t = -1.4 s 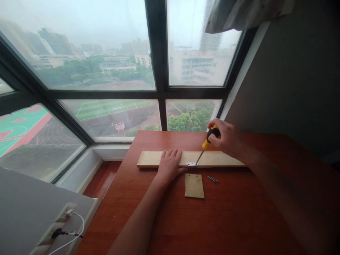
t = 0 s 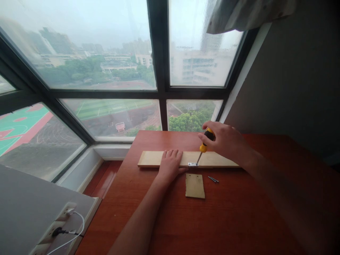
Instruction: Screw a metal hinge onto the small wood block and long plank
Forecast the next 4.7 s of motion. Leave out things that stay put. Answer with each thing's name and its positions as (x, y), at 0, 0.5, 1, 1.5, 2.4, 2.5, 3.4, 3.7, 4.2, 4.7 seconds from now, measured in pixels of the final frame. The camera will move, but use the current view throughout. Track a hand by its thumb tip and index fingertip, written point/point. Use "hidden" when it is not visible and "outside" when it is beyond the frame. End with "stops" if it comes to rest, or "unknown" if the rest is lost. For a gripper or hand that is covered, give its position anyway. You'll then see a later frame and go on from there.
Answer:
yellow and black screwdriver: (204, 146) (205, 147) (204, 147) (204, 146) (204, 146) (203, 145) (203, 144) (200, 139) (199, 143) (197, 146)
right hand: (202, 135)/(204, 131) (202, 136)/(205, 134) (202, 135)/(205, 132) (202, 136)/(205, 132) (202, 136)/(204, 134) (203, 136)/(203, 132) (206, 137)/(199, 130) (206, 133)/(199, 123) (203, 136)/(197, 126) (194, 137)/(195, 130)

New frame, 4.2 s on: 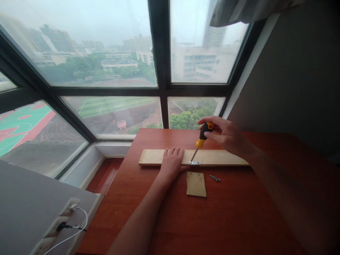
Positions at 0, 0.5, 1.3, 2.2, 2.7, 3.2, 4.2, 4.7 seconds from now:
right hand: (205, 134)/(198, 124) (196, 135)/(197, 127) (196, 139)/(194, 133) (194, 134)/(199, 134) (198, 136)/(196, 132) (200, 139)/(195, 132) (198, 138)/(196, 130) (203, 139)/(198, 132)

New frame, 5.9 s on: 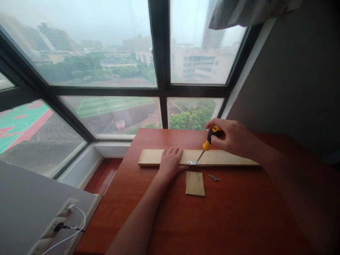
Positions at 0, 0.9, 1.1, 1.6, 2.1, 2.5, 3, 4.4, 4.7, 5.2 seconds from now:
right hand: (213, 138)/(207, 130) (206, 136)/(206, 135) (208, 137)/(201, 126) (208, 135)/(204, 128) (206, 135)/(205, 130) (206, 135)/(207, 129) (206, 138)/(207, 134) (208, 137)/(202, 129) stops

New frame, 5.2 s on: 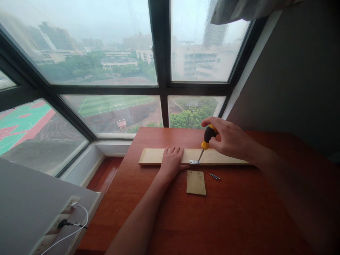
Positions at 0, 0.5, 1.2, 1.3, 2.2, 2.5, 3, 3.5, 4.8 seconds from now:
right hand: (210, 136)/(202, 126) (210, 136)/(206, 127) (204, 133)/(205, 128) (203, 130)/(207, 126) (205, 128)/(207, 126) (207, 132)/(203, 124) (206, 130)/(204, 123) (204, 129)/(205, 123) (212, 133)/(203, 122)

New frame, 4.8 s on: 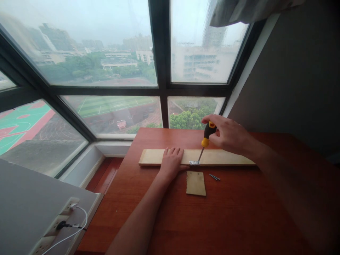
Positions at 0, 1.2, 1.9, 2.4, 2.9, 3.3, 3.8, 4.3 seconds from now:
yellow and black screwdriver: (206, 141) (208, 140) (206, 141) (208, 141) (215, 134) (204, 152) (227, 162) (213, 163)
right hand: (212, 134)/(203, 123) (204, 126)/(212, 120) (204, 127)/(211, 126) (203, 127)/(211, 123) (225, 120)/(219, 109) (199, 153)/(203, 156) (197, 160)/(200, 161) (208, 165)/(211, 166)

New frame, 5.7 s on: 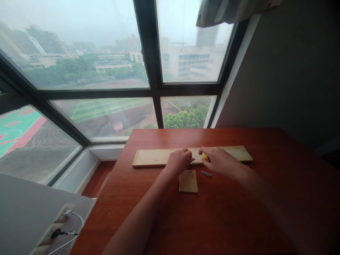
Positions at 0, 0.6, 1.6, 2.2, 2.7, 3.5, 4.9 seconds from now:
yellow and black screwdriver: (207, 158) (212, 151) (211, 149) (201, 143) (191, 143) (188, 146) (186, 145)
left hand: (194, 160)/(189, 160) (205, 173)/(203, 174) (183, 166)/(184, 162) (185, 166)/(185, 160) (184, 164)/(184, 162) stops
right hand: (205, 159)/(199, 155) (209, 153)/(203, 142) (205, 132)/(207, 127) (197, 128)/(200, 123) (187, 131)/(191, 127) (183, 138)/(185, 133) (184, 135)/(184, 130)

